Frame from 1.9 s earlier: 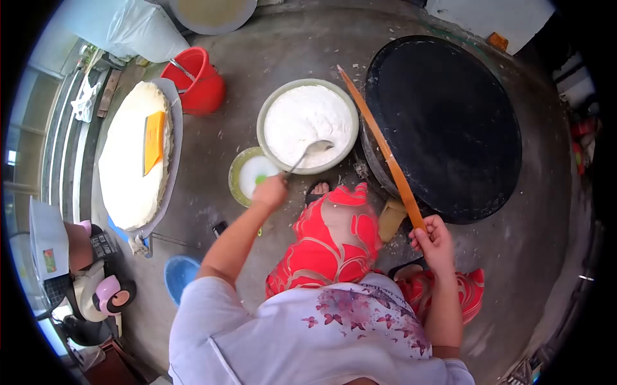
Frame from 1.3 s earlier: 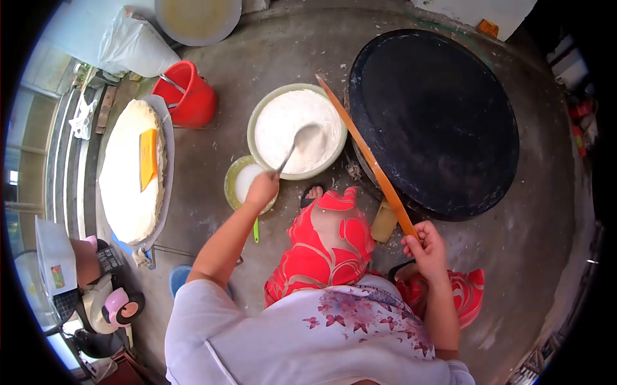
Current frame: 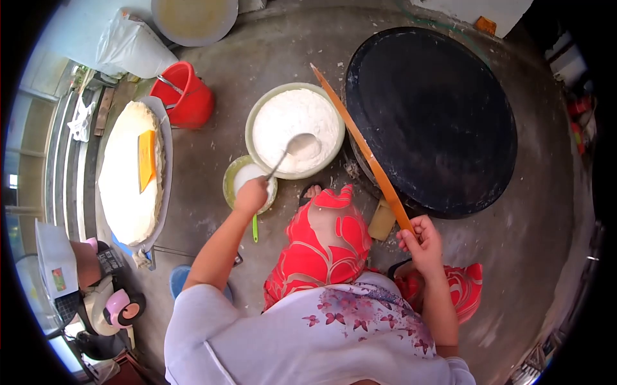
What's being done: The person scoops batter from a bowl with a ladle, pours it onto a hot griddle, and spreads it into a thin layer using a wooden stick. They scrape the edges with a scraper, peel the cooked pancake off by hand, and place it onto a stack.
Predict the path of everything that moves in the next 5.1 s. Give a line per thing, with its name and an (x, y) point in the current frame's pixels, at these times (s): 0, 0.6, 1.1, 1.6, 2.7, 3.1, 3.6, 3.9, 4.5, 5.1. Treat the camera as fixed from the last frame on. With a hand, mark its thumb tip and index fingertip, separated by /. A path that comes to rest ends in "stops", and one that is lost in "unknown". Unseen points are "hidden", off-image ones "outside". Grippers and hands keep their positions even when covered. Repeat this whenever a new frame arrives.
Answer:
metal ladle: (286, 153) (293, 154) (253, 126) (267, 167) (359, 64) (357, 76) (372, 42) (373, 20) (295, 122) (293, 146)
long flat wooden spreading stick: (366, 150) (370, 146) (371, 141) (389, 166) (425, 121) (411, 112) (412, 133) (421, 102) (418, 95) (404, 93)
left hand: (265, 184)/(265, 183) (272, 179)/(284, 182) (235, 176)/(250, 170) (259, 194)/(266, 191) (360, 96)/(368, 88) (358, 113)/(352, 100) (360, 64)/(372, 64) (361, 39)/(383, 33) (285, 147)/(299, 139) (287, 167)/(297, 159)
right hand: (406, 230)/(407, 227) (405, 227)/(407, 224) (415, 225)/(412, 218) (415, 242)/(417, 233) (445, 192)/(452, 167) (433, 171)/(436, 148) (442, 183)/(439, 158) (441, 143)/(437, 120) (439, 138)/(437, 118) (423, 127)/(419, 108)

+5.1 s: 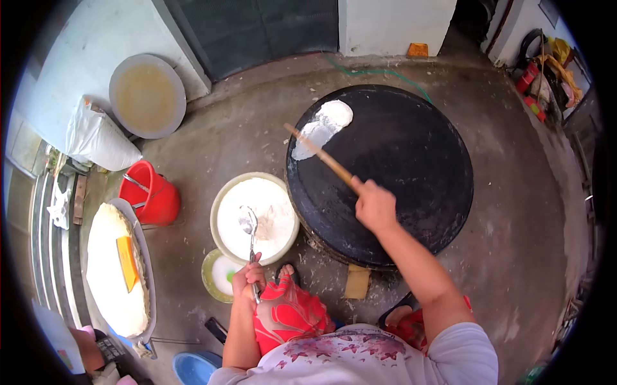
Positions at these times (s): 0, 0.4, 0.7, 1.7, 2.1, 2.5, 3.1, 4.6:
long flat wooden spreading stick: (339, 170) (376, 148) (353, 151) (373, 161) (406, 138) (423, 151) (411, 161) (450, 168)
right hand: (365, 197)/(357, 180) (392, 178)/(390, 160) (378, 176)/(376, 156) (389, 194)/(388, 174) (407, 165)/(414, 146) (418, 187)/(427, 164) (410, 196)/(420, 173) (458, 187)/(454, 179)

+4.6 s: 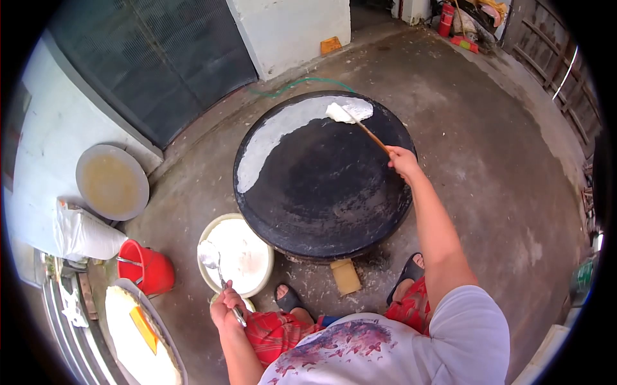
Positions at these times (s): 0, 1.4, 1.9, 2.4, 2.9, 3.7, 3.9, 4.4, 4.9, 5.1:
metal ladle: (221, 276) (216, 277) (216, 279) (217, 279) (215, 282) (210, 288) stops
long flat wooden spreading stick: (377, 141) (326, 166) (330, 174) (315, 194) (334, 188) (250, 229) (257, 233) (274, 257) (267, 260) (296, 261)
left hand: (222, 290)/(228, 282) (219, 294)/(226, 286) (219, 294)/(225, 287) (220, 294)/(226, 287) (220, 297)/(226, 289) (215, 301)/(221, 295) stops
right hand: (393, 153)/(387, 148) (343, 176)/(340, 169) (347, 189)/(344, 180) (337, 202)/(331, 197) (351, 213)/(347, 203) (271, 258)/(264, 235) (269, 264)/(266, 236) (278, 287)/(280, 260) (280, 289)/(279, 264) (299, 292)/(304, 265)

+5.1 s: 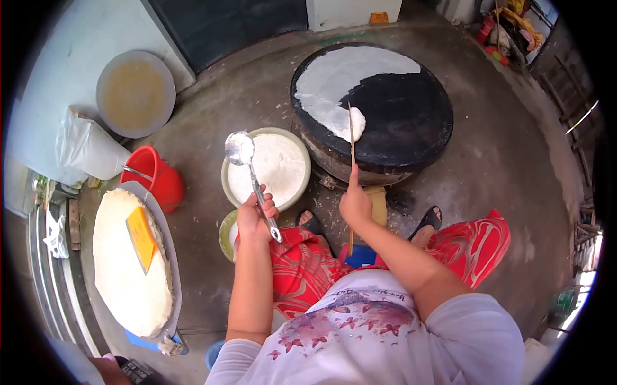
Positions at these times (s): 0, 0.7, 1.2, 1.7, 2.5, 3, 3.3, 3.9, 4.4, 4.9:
metal ladle: (254, 176) (262, 176) (266, 172) (277, 166) (292, 155) (296, 147) (301, 145) (304, 140) (306, 139) (300, 146)
long flat wooden spreading stick: (353, 161) (382, 167) (395, 166) (400, 180) (427, 173) (456, 145) (452, 126) (454, 101) (448, 100) (423, 99)
left hand: (255, 192)/(262, 186) (260, 189)/(272, 184) (266, 184)/(275, 180) (274, 178)/(284, 173) (287, 168)/(298, 163) (293, 162)/(303, 157) (298, 159)/(306, 154) (300, 155)/(310, 150) (302, 157)/(311, 152) (297, 164)/(306, 158)
right hand: (348, 196)/(360, 166) (379, 201)/(389, 172) (399, 203)/(402, 173) (414, 201)/(413, 180) (447, 191)/(445, 174) (470, 164)/(464, 150) (465, 142)/(460, 127) (467, 117)/(461, 104) (454, 108)/(449, 105) (432, 109)/(427, 105)

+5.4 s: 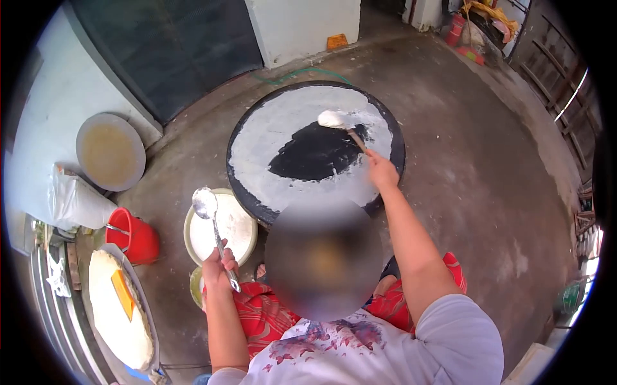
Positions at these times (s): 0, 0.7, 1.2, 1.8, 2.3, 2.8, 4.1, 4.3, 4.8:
metal ladle: (216, 230) (214, 232) (212, 234) (210, 239) (211, 239) (214, 239) (215, 237) (215, 239) (211, 242)
long flat wooden spreading stick: (362, 145) (333, 157) (351, 157) (319, 192) (315, 204) (364, 170) (371, 180) (384, 181) (372, 193)
right hand: (372, 160)/(371, 154) (353, 168)/(349, 161) (361, 177)/(356, 170) (335, 208)/(325, 193) (336, 218)/(329, 204) (372, 199)/(371, 183) (380, 191)/(377, 185) (389, 196)/(387, 189) (376, 206)/(374, 198)

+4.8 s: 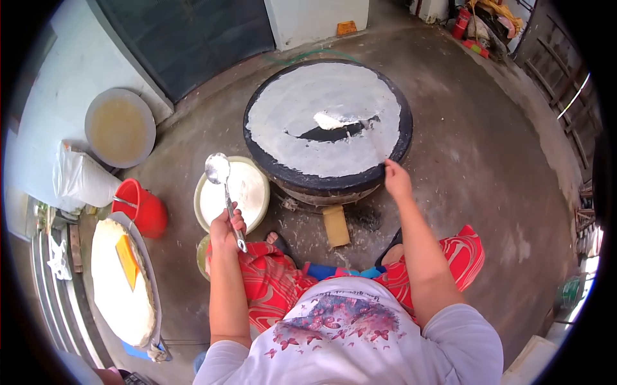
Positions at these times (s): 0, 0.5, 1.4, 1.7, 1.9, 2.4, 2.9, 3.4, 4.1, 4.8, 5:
metal ladle: (228, 194) (224, 197) (227, 197) (229, 197) (229, 196) (232, 194) (259, 185) (285, 182) (292, 177) (207, 192) (210, 211)
long flat wooden spreading stick: (384, 155) (352, 155) (357, 176) (392, 163) (394, 168) (401, 164) (364, 179) (355, 185) (326, 179) (346, 179) (292, 209)
left hand: (226, 208)/(234, 204) (223, 210)/(233, 205) (226, 209)/(234, 205) (227, 209)/(235, 205) (226, 208)/(235, 204) (227, 208)/(237, 204) (252, 208)/(262, 204) (281, 204)/(289, 207) (293, 192)/(301, 191) (200, 207)/(212, 205) (204, 220)/(212, 221)
right hand: (387, 167)/(385, 160) (361, 168)/(355, 154) (365, 199)/(366, 177) (396, 194)/(397, 174) (398, 182)/(400, 172) (404, 176)/(404, 167) (376, 193)/(373, 183) (365, 202)/(361, 193) (341, 204)/(338, 191) (348, 193)/(350, 187) (307, 231)/(305, 220)

